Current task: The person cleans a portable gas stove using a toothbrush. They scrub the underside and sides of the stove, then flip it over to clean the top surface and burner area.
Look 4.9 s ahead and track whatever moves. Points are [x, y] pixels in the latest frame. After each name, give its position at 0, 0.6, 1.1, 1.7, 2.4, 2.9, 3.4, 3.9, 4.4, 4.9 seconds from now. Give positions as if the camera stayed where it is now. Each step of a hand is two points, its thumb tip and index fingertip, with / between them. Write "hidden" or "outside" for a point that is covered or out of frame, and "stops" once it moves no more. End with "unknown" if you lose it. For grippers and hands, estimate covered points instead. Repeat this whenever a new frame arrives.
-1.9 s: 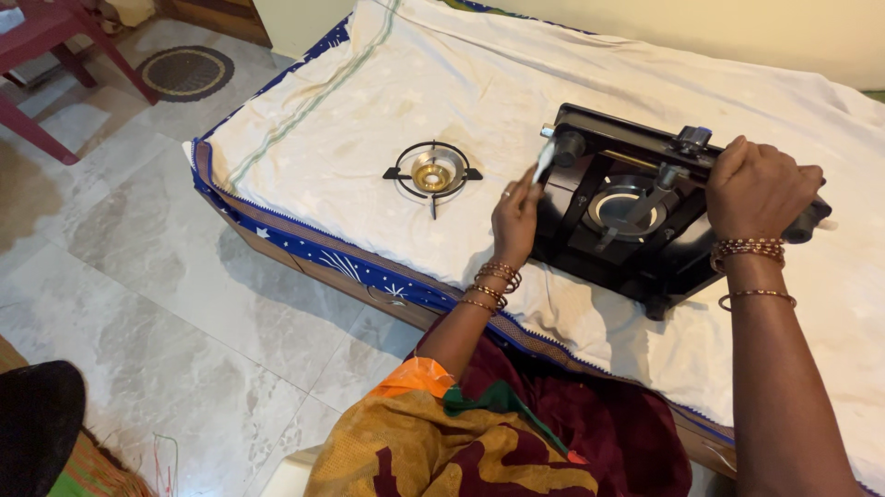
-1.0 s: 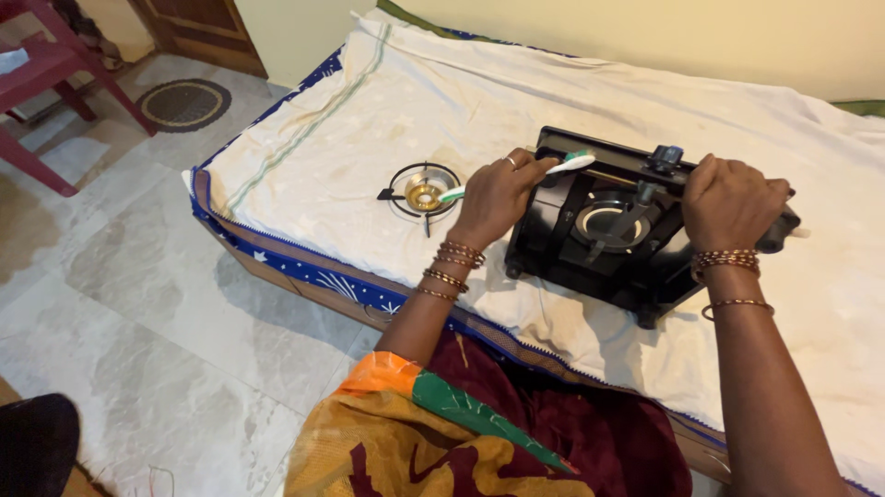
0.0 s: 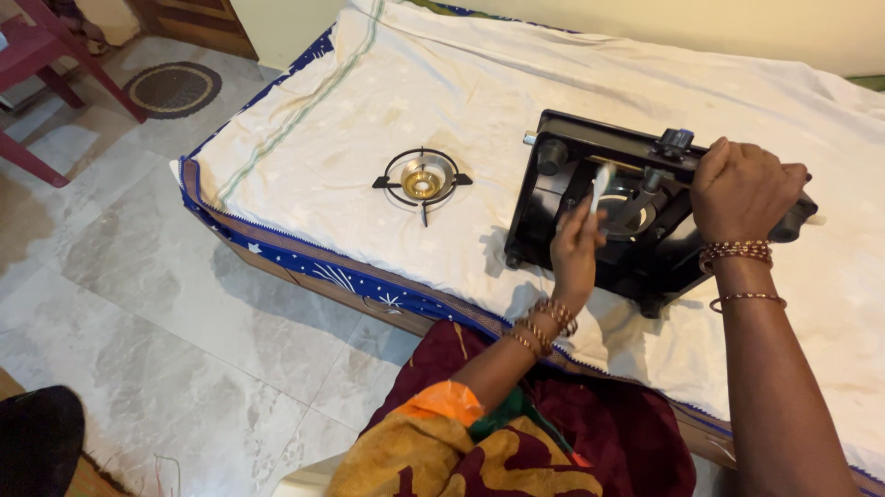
green and white toothbrush: [595, 204] [541, 197] [487, 255] [467, 272] [490, 266] [468, 239] [476, 176] [465, 231] [517, 176] [466, 176]
left hand: [594, 218]/[593, 197] [542, 203]/[543, 192] [498, 252]/[500, 241] [482, 265]/[489, 260] [506, 264]/[512, 269] [485, 241]/[493, 242] [496, 178]/[509, 175] [492, 227]/[493, 225] [545, 164]/[555, 163] [501, 158]/[506, 151]

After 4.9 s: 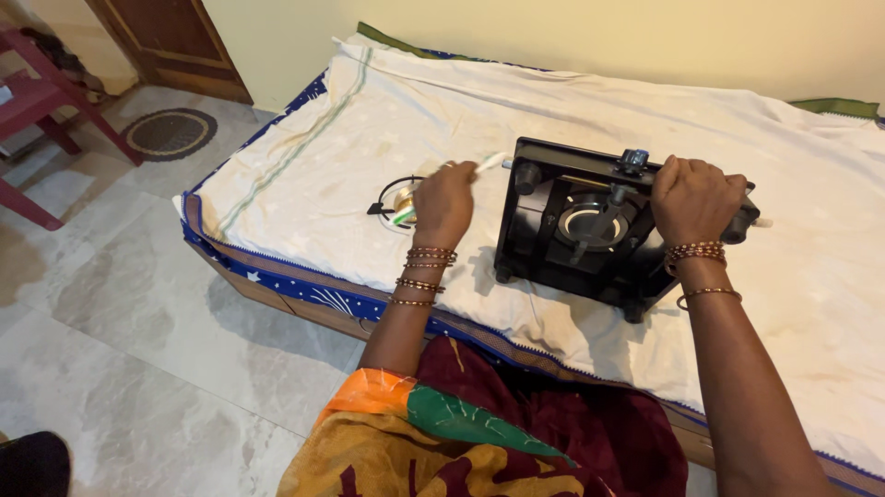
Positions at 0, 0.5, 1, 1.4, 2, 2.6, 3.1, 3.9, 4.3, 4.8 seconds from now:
green and white toothbrush: [448, 189] [477, 170] [478, 254] [485, 237] [514, 278] [550, 253] [552, 244] [527, 281] [620, 244] [630, 138]
left hand: [479, 172]/[483, 166] [494, 155]/[508, 142] [482, 245]/[484, 227] [484, 238]/[485, 223] [503, 259]/[508, 252] [532, 242]/[538, 235] [535, 232]/[541, 224] [508, 267]/[515, 264] [625, 248]/[632, 235] [640, 118]/[640, 118]
right hand: [674, 162]/[675, 188] [678, 164]/[676, 190] [677, 173]/[675, 194] [681, 175]/[679, 196] [681, 177]/[677, 194] [680, 178]/[677, 194] [682, 179]/[676, 195] [673, 184]/[668, 197] [675, 182]/[673, 198] [661, 180]/[663, 192]

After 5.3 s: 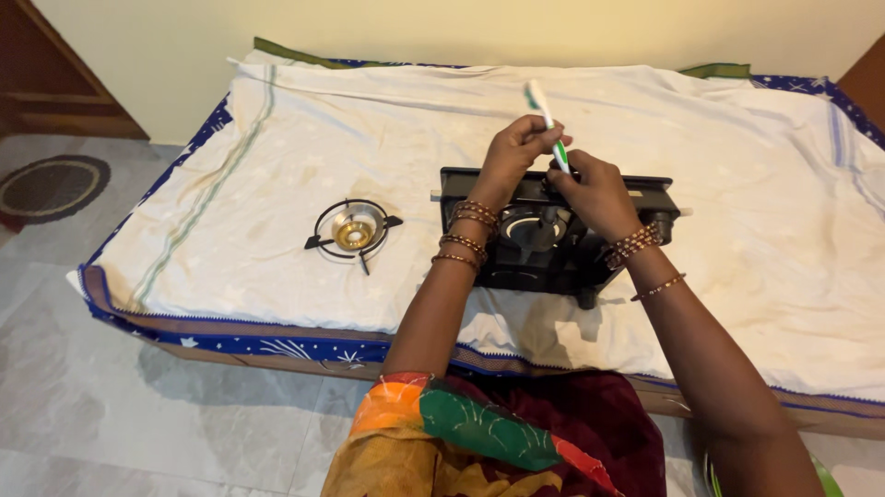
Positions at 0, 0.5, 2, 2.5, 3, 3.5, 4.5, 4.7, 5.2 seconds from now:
green and white toothbrush: [550, 130] [673, 204] [672, 201] [603, 207] [651, 225] [700, 220] [620, 313] [643, 298] [595, 339]
left hand: [558, 133]/[560, 131] [566, 136]/[568, 151] [575, 146]/[570, 169] [575, 144]/[573, 169] [573, 149]/[571, 170] [576, 146]/[568, 169] [575, 143]/[563, 166] [577, 148]/[564, 168] [575, 142]/[560, 162]
right hand: [552, 175]/[560, 173] [695, 218]/[683, 194] [703, 231]/[674, 195] [639, 240]/[615, 204] [683, 262]/[660, 224] [716, 251]/[705, 214] [622, 306]/[620, 291] [648, 291]/[642, 270] [593, 342]/[591, 326]

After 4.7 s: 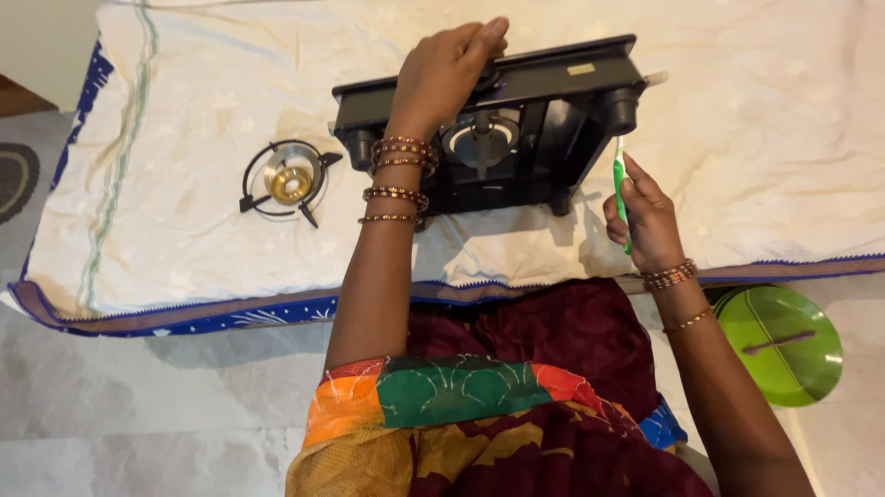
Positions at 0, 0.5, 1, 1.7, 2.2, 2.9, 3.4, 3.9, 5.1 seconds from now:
green and white toothbrush: [621, 191] [577, 240] [652, 152] [635, 166] [622, 193] [605, 196] [565, 118] [576, 147] [518, 195]
left hand: [500, 22]/[496, 52] [499, 11]/[491, 43] [515, 8]/[489, 51] [518, 6]/[489, 50] [517, 2]/[489, 48] outside/[485, 43] outside/[488, 43] stops
right hand: [625, 182]/[617, 156] [574, 245]/[572, 226] [675, 177]/[657, 147] [672, 176]/[638, 162] [656, 208]/[622, 187] [632, 218]/[606, 191] [601, 150]/[570, 113] [589, 178]/[582, 143] [508, 197]/[507, 193]

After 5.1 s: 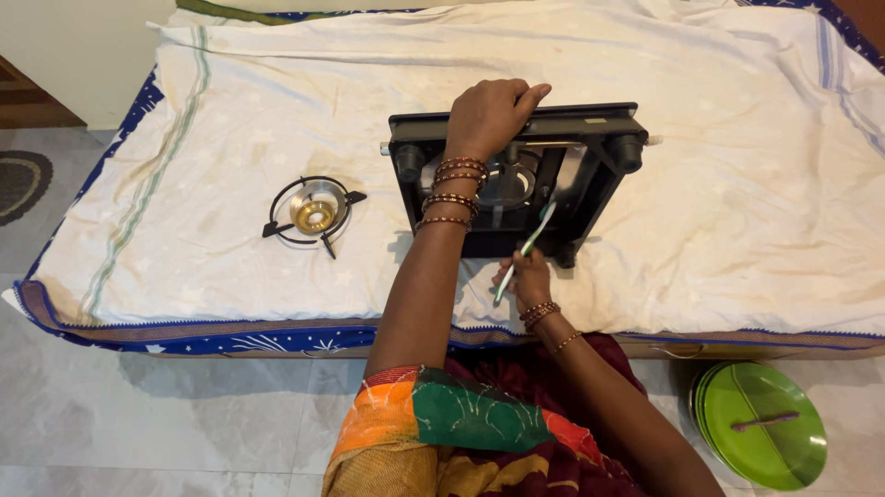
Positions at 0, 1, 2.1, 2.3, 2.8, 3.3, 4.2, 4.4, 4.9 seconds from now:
black portable gas stove: [512, 179] [514, 180] [516, 180] [516, 182] [517, 182] [517, 185] [520, 190] [523, 199] [532, 249]
green and white toothbrush: [526, 250] [547, 230] [551, 281] [514, 292] [534, 285] [562, 269] [586, 207] [591, 218] [621, 283]
left hand: [547, 86]/[520, 120] [547, 85]/[525, 116] [544, 91]/[520, 123] [544, 94]/[524, 109] [546, 91]/[523, 116] [546, 80]/[526, 116] [459, 178]/[431, 137] [367, 199]/[356, 181] [388, 221]/[410, 212]
right hand: [517, 251]/[515, 247] [537, 232]/[535, 236] [545, 297]/[551, 274] [517, 305]/[516, 282] [537, 301]/[536, 278] [553, 280]/[554, 269] [583, 224]/[589, 210] [585, 229]/[593, 221] [618, 293]/[617, 273]

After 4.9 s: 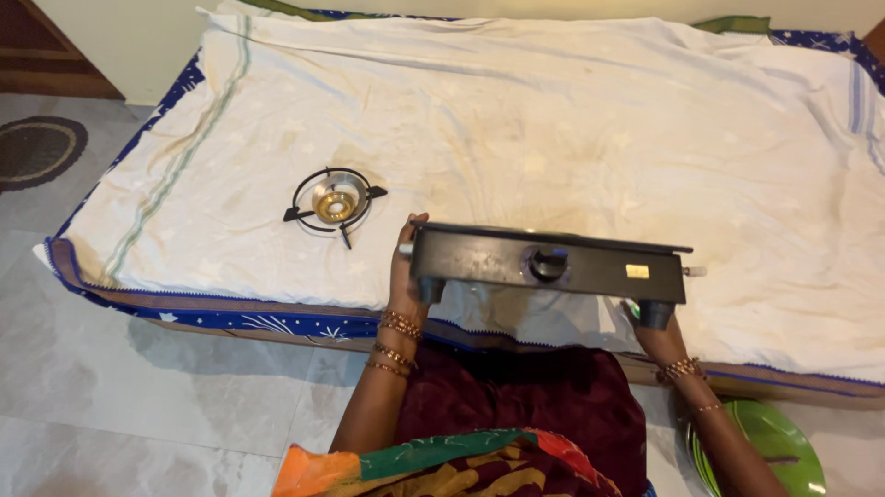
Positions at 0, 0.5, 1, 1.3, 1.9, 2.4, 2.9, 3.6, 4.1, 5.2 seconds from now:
black portable gas stove: [548, 265] [539, 297] [540, 306] [541, 319] [539, 282] [542, 223] [534, 212] stops
green and white toothbrush: [632, 308] [654, 309] [679, 311] [695, 312] [703, 283] [662, 220] [627, 253] [464, 333] [462, 304] [420, 279]
left hand: [409, 222]/[431, 216] [415, 256]/[434, 258] [419, 274]/[430, 264] [423, 286]/[438, 287] [431, 285]/[440, 255] [461, 225]/[464, 206] [455, 257]/[434, 234] [459, 323]/[470, 317] [475, 304]/[477, 294] [434, 277]/[432, 269]
right hand: [628, 317]/[630, 297] [644, 352]/[642, 335] [662, 364]/[659, 367] [665, 317]/[635, 322] [658, 281]/[635, 276] [629, 222]/[619, 216] [613, 246]/[616, 227] [565, 302]/[563, 263] stops

